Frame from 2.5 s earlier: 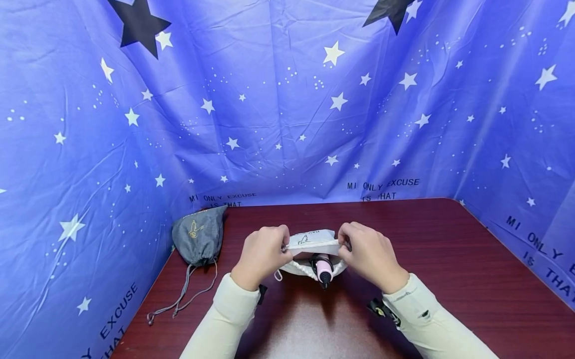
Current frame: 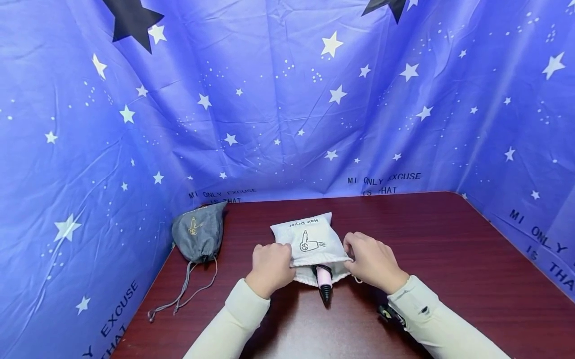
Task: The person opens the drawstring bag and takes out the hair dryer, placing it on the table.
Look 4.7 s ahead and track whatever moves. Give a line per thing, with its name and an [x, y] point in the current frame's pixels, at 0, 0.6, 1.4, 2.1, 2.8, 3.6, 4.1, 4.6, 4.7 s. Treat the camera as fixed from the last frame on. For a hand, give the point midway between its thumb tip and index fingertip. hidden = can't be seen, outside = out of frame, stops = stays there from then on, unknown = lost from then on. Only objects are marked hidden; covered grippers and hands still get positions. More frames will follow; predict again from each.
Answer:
left hand: [295, 267] [293, 271] [293, 272] [300, 275] [307, 281] [312, 278] [310, 264] [305, 258] [304, 256]
right hand: [359, 259] [361, 257] [362, 257] [365, 252] [357, 261] [342, 269] [340, 275] [343, 282] [345, 282]

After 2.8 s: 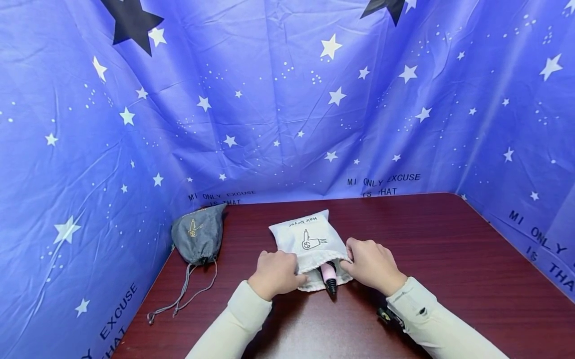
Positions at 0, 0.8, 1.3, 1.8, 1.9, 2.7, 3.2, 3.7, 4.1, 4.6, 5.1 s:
pink hair dryer with black cord: [328, 270] [327, 273] [328, 278] [332, 274] [333, 274] [343, 270] [348, 266] [349, 263] [350, 260] [353, 257] [355, 255]
left hand: [307, 282] [312, 279] [310, 265] [305, 259] [304, 257] [294, 240] [290, 241] [283, 245] [278, 247] stops
right hand: [357, 263] [342, 270] [340, 277] [343, 284] [344, 283] [355, 276] [358, 273] [359, 269] [359, 265] [362, 262] [366, 257]

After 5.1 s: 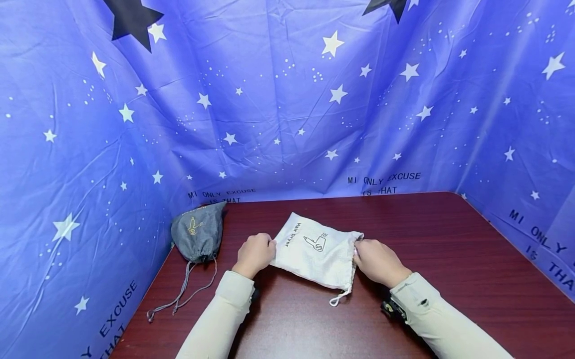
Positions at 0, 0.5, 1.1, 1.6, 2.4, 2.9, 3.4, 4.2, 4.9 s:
white drawstring bag: [316, 252] [315, 253] [316, 253] [314, 251] [310, 249] [306, 248] [304, 248] [301, 248] [298, 247]
pink hair dryer with black cord: [355, 253] [355, 253] [355, 250] [355, 248] [354, 246] [353, 246] [352, 245] [348, 242] [345, 240]
left hand: [280, 246] [285, 245] [283, 243] [280, 242] [275, 240] [272, 238] [270, 238] [266, 239] [264, 240]
right hand: [366, 256] [361, 257] [361, 250] [360, 246] [360, 250] [359, 249] [360, 250] [361, 249] [364, 247]

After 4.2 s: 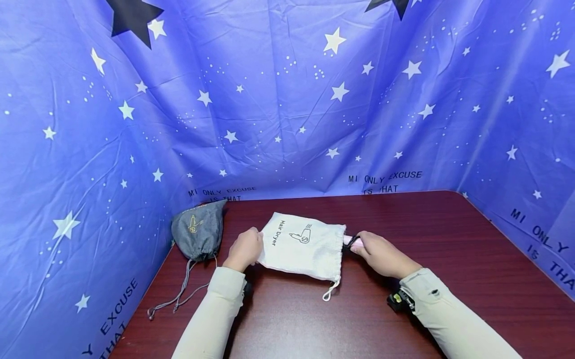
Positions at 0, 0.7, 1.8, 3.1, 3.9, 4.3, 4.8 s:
pink hair dryer with black cord: [349, 241] [346, 239] [340, 236] stops
right hand: [362, 248] [365, 246] [369, 243] [376, 241] [374, 245] [374, 250] [376, 249]

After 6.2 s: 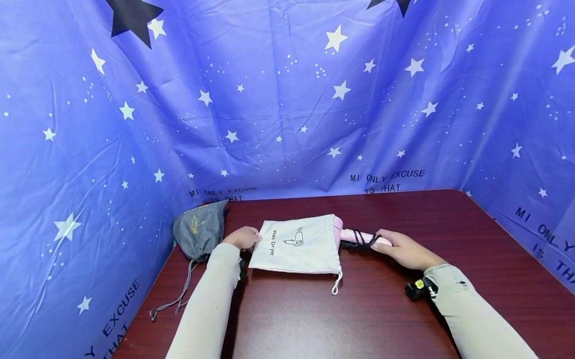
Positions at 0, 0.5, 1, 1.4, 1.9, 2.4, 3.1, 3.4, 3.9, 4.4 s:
pink hair dryer with black cord: [346, 234] [347, 233] [347, 232] [348, 231] [350, 230] [351, 229] [354, 226] [355, 225] [359, 221] [362, 219]
right hand: [382, 246] [383, 246] [383, 245] [383, 244] [385, 243] [387, 242] [390, 241] [391, 240] [395, 238] [398, 236]

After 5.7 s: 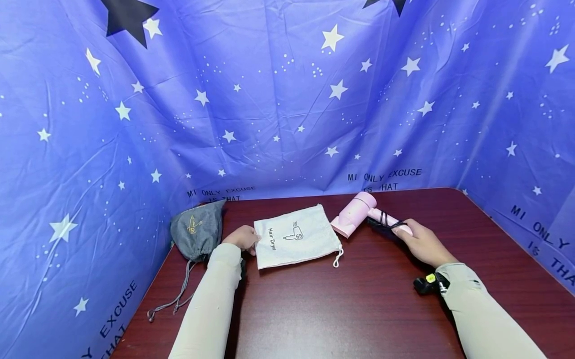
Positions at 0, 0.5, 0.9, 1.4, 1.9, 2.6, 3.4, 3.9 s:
pink hair dryer with black cord: [369, 213] [378, 211] [384, 208] [395, 204] [405, 202] [423, 201] [439, 201] [443, 201]
right hand: [406, 230] [414, 228] [420, 227] [430, 226] [440, 225] [455, 224] [471, 226] [476, 225]

